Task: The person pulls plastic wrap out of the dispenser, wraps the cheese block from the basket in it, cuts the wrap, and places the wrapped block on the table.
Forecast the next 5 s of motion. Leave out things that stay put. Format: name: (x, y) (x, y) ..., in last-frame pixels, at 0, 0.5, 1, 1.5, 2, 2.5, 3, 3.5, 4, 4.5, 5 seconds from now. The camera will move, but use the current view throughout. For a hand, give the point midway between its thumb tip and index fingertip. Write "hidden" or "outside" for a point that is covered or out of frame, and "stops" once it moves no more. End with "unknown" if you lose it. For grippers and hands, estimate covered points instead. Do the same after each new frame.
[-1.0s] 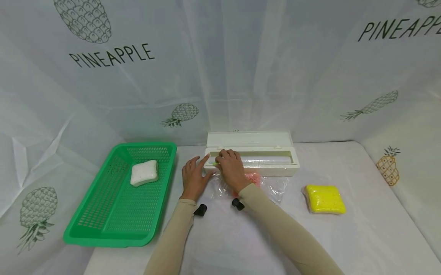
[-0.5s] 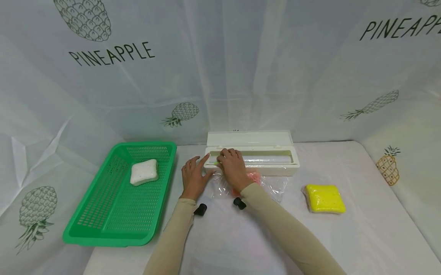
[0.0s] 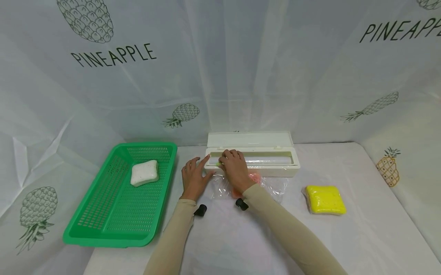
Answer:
green cutter slider: (220, 164) (223, 165) (241, 164) (250, 164) (280, 164) (287, 165) (296, 165) (295, 164) hidden hidden hidden
right hand: (219, 165) (222, 165) (240, 165) (254, 165) (283, 166) (293, 167) (302, 166) (301, 166) (280, 169) (281, 170) (283, 174)

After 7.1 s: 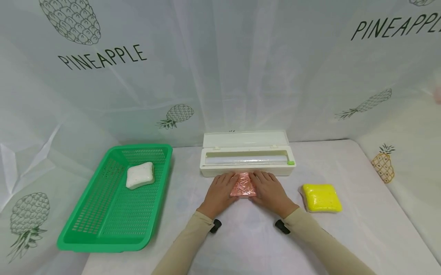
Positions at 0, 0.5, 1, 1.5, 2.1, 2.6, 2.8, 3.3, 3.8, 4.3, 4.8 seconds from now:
pink cheese block: (243, 185) (241, 194) (242, 202) (240, 198) (240, 198) (241, 199) (241, 200) (242, 201) (242, 201) (242, 202) (241, 205)
clear plastic wrap sheet: (243, 186) (241, 194) (242, 204) (243, 204) (240, 203) (242, 201) (242, 201) (241, 200) (241, 199) (241, 199) (240, 202)
left hand: (240, 189) (238, 197) (237, 205) (245, 213) (239, 217) (242, 219) (240, 213) (238, 209) (240, 207) (240, 216) (240, 221)
right hand: (252, 188) (250, 200) (255, 199) (258, 209) (253, 222) (254, 219) (251, 221) (253, 207) (249, 205) (248, 214) (250, 218)

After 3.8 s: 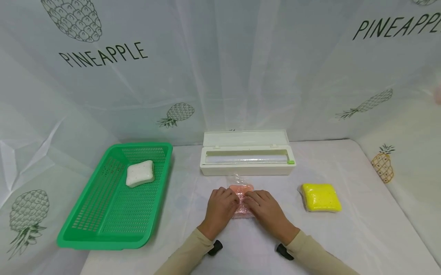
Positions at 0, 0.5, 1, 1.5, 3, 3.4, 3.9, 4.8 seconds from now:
pink cheese block: (242, 200) (241, 201) (241, 205) (243, 206) (241, 207) (241, 208) (244, 209) (250, 213)
clear plastic wrap sheet: (241, 198) (241, 198) (240, 201) (242, 201) (241, 207) (241, 208) (244, 209) (250, 213)
left hand: (240, 206) (239, 216) (239, 220) (233, 196) (241, 212) (241, 212) (242, 215) (243, 217)
right hand: (249, 204) (248, 213) (249, 218) (246, 191) (245, 210) (245, 210) (248, 205) (257, 208)

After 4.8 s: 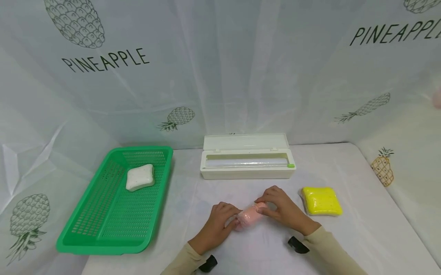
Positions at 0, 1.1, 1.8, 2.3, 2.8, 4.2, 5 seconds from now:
pink cheese block: (251, 216) (257, 224) (268, 227) (309, 237) (333, 242) (328, 241) (328, 241)
clear plastic wrap sheet: (251, 216) (257, 224) (268, 227) (309, 237) (333, 242) (328, 241) (328, 241)
left hand: (244, 221) (251, 225) (263, 231) (304, 242) (328, 248) (241, 193) (215, 169)
right hand: (258, 211) (261, 215) (274, 230) (313, 241) (338, 247) (301, 206) (284, 171)

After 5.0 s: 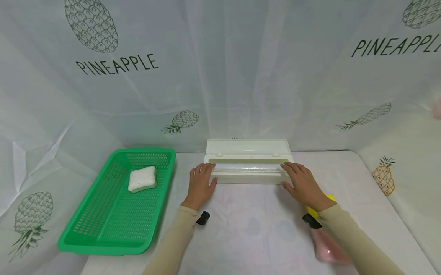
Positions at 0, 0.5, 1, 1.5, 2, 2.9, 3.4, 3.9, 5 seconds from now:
clear plastic wrap sheet: (248, 168) (248, 168) (248, 169) (248, 168) (248, 167) (249, 166) (249, 165) (250, 163) (252, 156)
left hand: (217, 173) (219, 173) (221, 174) (220, 170) (218, 169) (214, 165) (212, 163) (211, 160) (207, 148)
right hand: (286, 176) (283, 175) (280, 176) (280, 173) (283, 168) (287, 164) (290, 162) (295, 159) (305, 147)

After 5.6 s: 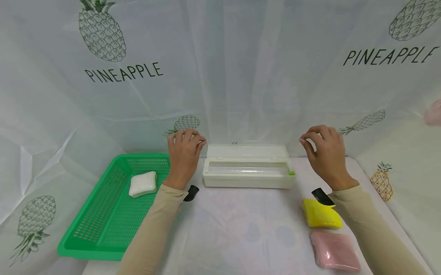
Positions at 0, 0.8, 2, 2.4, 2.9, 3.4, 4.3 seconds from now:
clear plastic wrap sheet: (251, 155) (251, 148) (253, 136) (253, 133) (254, 131) (254, 141) (252, 194)
left hand: (205, 141) (202, 128) (194, 103) (191, 96) (190, 92) (189, 114) (199, 215)
right hand: (307, 140) (314, 124) (323, 96) (326, 87) (329, 85) (330, 112) (313, 219)

